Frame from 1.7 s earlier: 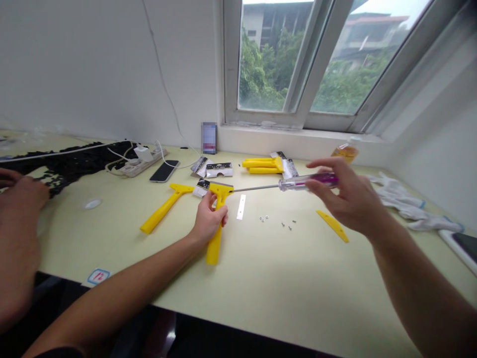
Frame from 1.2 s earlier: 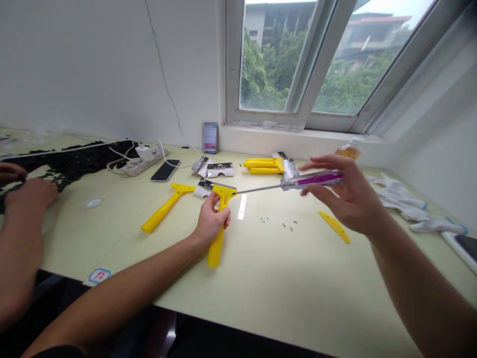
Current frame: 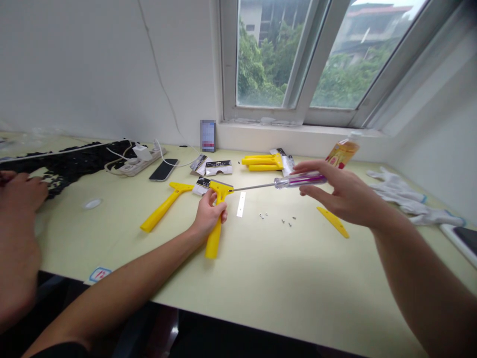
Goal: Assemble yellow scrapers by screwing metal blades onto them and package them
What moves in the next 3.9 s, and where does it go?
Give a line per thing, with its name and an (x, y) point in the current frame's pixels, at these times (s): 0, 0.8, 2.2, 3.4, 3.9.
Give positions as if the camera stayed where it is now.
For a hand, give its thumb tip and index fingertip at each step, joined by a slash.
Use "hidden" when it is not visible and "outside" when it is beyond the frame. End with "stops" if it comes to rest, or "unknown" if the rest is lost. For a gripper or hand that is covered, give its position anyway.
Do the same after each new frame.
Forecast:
yellow scraper: (217, 221) (218, 224) (231, 207) (236, 213) (229, 210)
purple-handled screwdriver: (282, 182) (289, 191) stops
left hand: (230, 204)/(224, 194) (233, 205)/(228, 193) (236, 213)/(248, 203) (238, 221)/(250, 215) (230, 214)/(243, 204)
right hand: (300, 189)/(293, 168) (293, 196)/(286, 188) (277, 202)/(279, 197) (253, 215)/(253, 190) (263, 202)/(256, 194)

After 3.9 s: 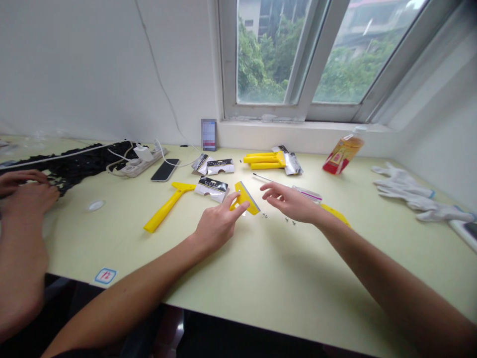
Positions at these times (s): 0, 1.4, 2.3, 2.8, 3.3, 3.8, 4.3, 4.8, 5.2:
yellow scraper: (232, 210) (229, 223) (236, 234) (236, 235) (232, 230) (227, 226) stops
purple-handled screwdriver: (294, 189) (294, 189) (294, 189) (294, 189) (294, 189) (313, 175) (307, 185) stops
small metal screw: hidden hidden (253, 203) (254, 203) (246, 198) (236, 194) stops
left hand: (233, 214)/(246, 203) (239, 202)/(238, 194) (248, 213)/(249, 206) (249, 214)/(251, 207) (247, 210)/(243, 202) (241, 204)/(234, 196) stops
right hand: (267, 201)/(259, 193) (294, 210)/(288, 211) (256, 204)/(254, 204) (256, 203)/(256, 202) (274, 190)/(271, 185) (313, 176)/(312, 179) (323, 188)/(315, 187) (323, 188)/(315, 186) (321, 184)/(317, 190)

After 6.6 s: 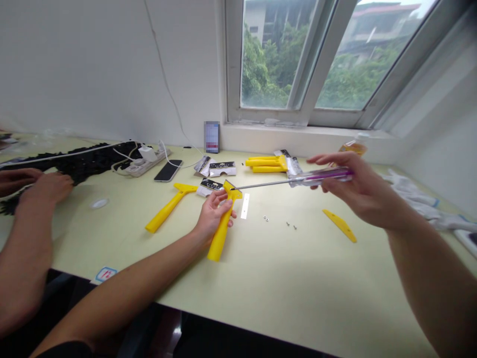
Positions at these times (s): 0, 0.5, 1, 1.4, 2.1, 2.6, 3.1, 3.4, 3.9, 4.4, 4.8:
purple-handled screwdriver: (295, 181) (296, 180) (299, 182) (294, 180) (296, 181) (296, 182) (295, 184) (293, 182) (292, 182) (302, 179) (298, 191)
small metal screw: (231, 189) (230, 188) (233, 190) (230, 188) (231, 190) (231, 190) (231, 191) (229, 189) (228, 189) (235, 192) (245, 194)
left hand: (237, 201)/(229, 194) (235, 199)/(227, 192) (237, 201)/(229, 195) (236, 200)/(228, 194) (236, 200)/(228, 194) (236, 200)/(227, 194) (236, 200)/(227, 194) (236, 200)/(226, 194) (236, 200)/(226, 194) (237, 201)/(229, 195) (241, 211)/(241, 197)
right hand: (321, 180)/(317, 166) (322, 175)/(322, 168) (327, 170)/(325, 165) (317, 184)/(319, 156) (319, 174)/(317, 162) (319, 174)/(316, 164) (315, 176)/(313, 164) (313, 178)/(310, 163) (313, 177)/(309, 167) (330, 167)/(320, 162) (313, 195)/(307, 185)

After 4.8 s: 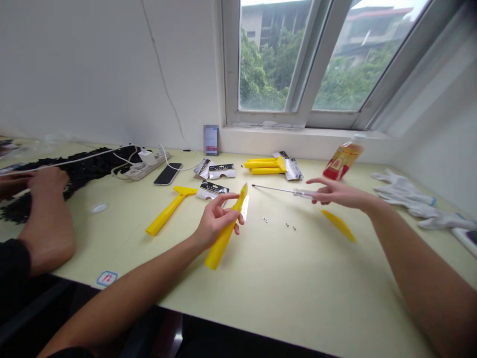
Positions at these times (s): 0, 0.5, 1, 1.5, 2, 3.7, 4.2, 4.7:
yellow scraper: (227, 228) (246, 216) (272, 189) (278, 178) (273, 184) (244, 185) (270, 172) (274, 174)
small metal screw: (243, 195) (257, 197) hidden hidden hidden hidden hidden hidden
black and white packaging sleeve: (212, 190) (212, 190) (217, 193) (232, 194) (236, 195) (273, 173) (293, 169) (296, 172)
left hand: (239, 213)/(239, 199) (243, 231)/(251, 225) (230, 198)/(218, 177) (238, 209)/(230, 177) (242, 220)/(237, 189) (255, 253)/(259, 220) unknown
right hand: (311, 195)/(305, 185) (273, 216)/(261, 207) (285, 187)/(284, 186) (292, 176)/(292, 176) (287, 183)/(282, 181) (278, 179)/(283, 182) (297, 167)/(297, 169) (298, 176)/(303, 180)

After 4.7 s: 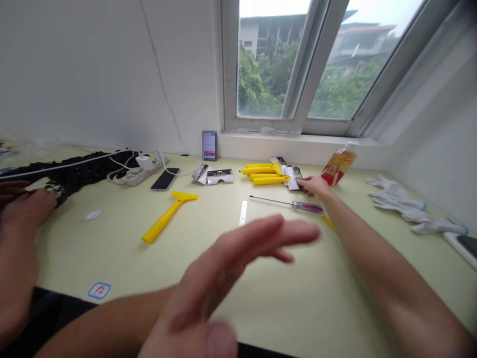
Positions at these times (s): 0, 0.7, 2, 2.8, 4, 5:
yellow scraper: (262, 170) (262, 169) (204, 151) (214, 142) (212, 135) (228, 150)
black and white packaging sleeve: (220, 177) (220, 177) (220, 183) (230, 181) (239, 178) (239, 179)
right hand: (296, 181)/(301, 185) (305, 178)/(302, 179) (228, 181)/(230, 177) (247, 175)/(245, 176) (251, 171)/(253, 170) (247, 171)/(246, 170)

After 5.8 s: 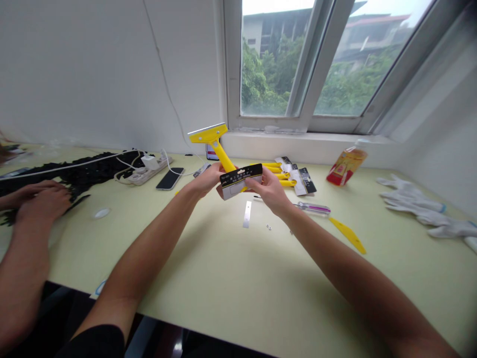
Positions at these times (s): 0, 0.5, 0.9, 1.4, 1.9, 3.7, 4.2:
yellow scraper: (221, 155) (227, 158) (234, 163) (250, 183) (257, 193) (277, 172) (277, 172)
black and white packaging sleeve: (241, 181) (238, 180) (240, 177) (251, 168) (250, 167) (302, 171) (302, 171)
left hand: (238, 176)/(239, 171) (238, 164)/(241, 162) (240, 171)/(244, 173) (237, 164)/(246, 165) (228, 150)/(237, 154) unknown
right hand: (245, 179)/(247, 173) (245, 179)/(249, 172) (247, 176)/(253, 170) (257, 169)/(264, 164) (259, 168)/(270, 157) (310, 161)/(315, 153) (267, 217)/(260, 211)

